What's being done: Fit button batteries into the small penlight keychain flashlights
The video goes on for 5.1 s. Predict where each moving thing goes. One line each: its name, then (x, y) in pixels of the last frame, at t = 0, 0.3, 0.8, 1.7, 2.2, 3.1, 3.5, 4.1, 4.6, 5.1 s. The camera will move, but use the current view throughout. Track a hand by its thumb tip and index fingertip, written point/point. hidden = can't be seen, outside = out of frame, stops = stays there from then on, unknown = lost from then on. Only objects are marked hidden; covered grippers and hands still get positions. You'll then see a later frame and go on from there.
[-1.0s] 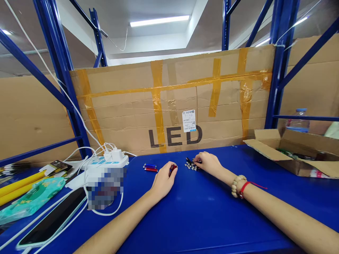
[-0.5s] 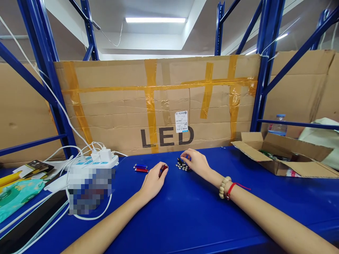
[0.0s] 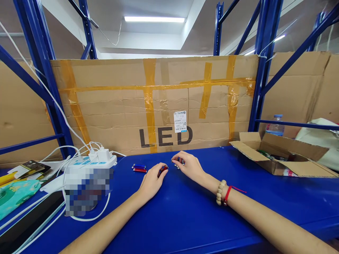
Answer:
small silver button battery: (172, 160) (171, 161) (168, 164) (168, 165) (170, 169) (169, 168) (172, 172) (170, 171) (169, 167) (172, 172)
left hand: (167, 169)/(169, 169) (167, 169)/(169, 170) (165, 168)/(169, 168) (165, 169)/(170, 166) (168, 171)/(173, 170) (166, 170)/(172, 169) (169, 174)/(172, 176) (167, 174)/(170, 175) (166, 169)/(170, 169) (168, 174)/(170, 176)
right hand: (174, 160)/(172, 161) (173, 161)/(172, 162) (171, 162)/(170, 163) (169, 164)/(168, 165) (169, 169)/(171, 171) (168, 169)/(170, 168) (169, 174)/(173, 173) (168, 169)/(174, 176) (169, 166)/(170, 164) (171, 171)/(173, 173)

